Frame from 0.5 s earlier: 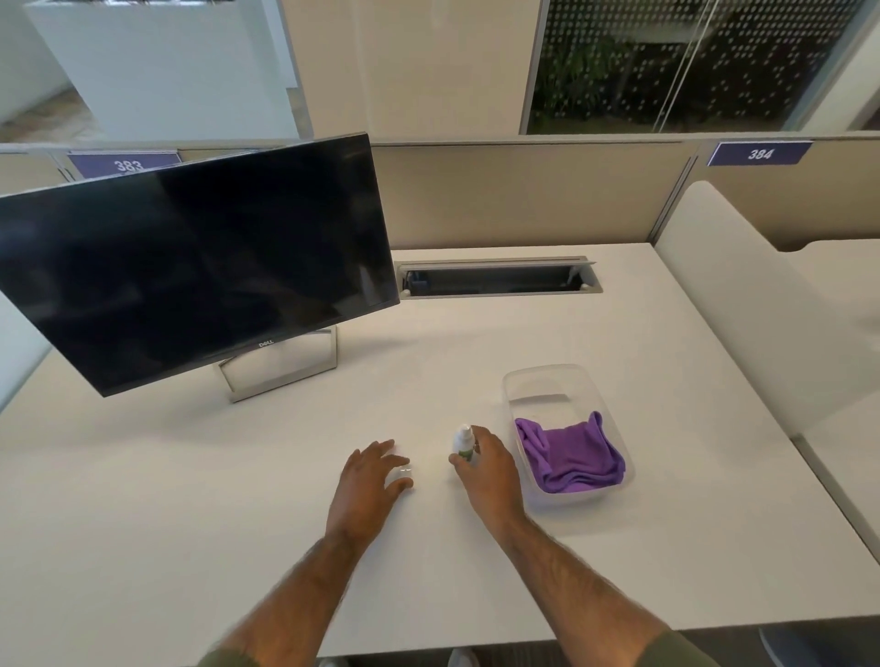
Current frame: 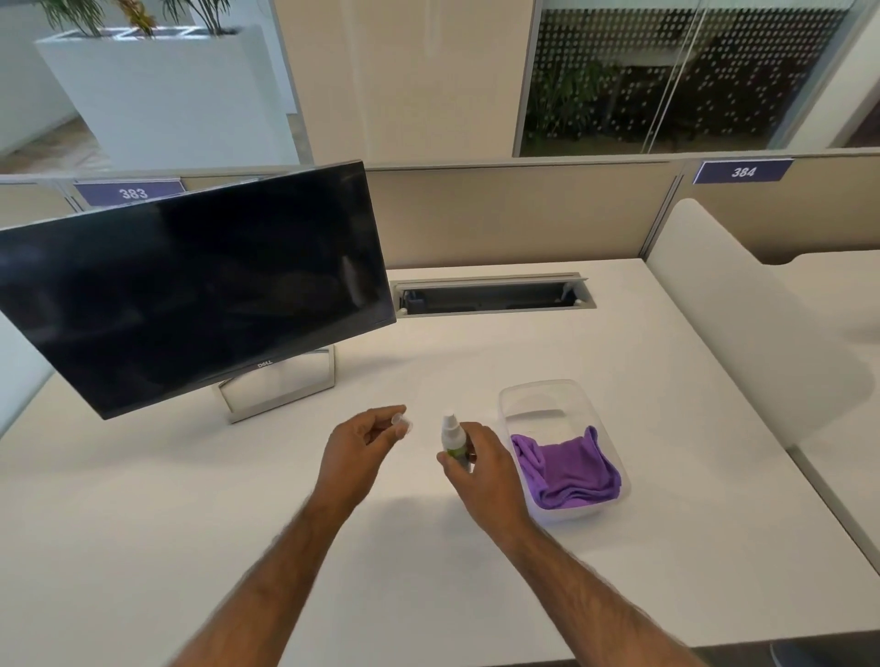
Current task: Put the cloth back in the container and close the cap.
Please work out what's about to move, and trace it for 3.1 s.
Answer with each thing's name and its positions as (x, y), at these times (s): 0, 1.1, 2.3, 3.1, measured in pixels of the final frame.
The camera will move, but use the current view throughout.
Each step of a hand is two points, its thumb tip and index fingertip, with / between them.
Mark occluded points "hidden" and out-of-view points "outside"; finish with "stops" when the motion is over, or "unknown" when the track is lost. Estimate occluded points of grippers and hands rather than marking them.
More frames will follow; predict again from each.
small spray bottle with green label: (455, 441) (448, 417) (544, 397) (525, 404)
clear plastic bottle cap: (399, 419) (423, 387) (547, 379) (523, 391)
left hand: (407, 422)/(405, 406) (420, 384)/(427, 373) (530, 421)/(509, 379) (530, 423)/(511, 381)
right hand: (438, 455)/(449, 438) (436, 431)/(445, 401) (531, 402)/(541, 383) (513, 415)/(524, 395)

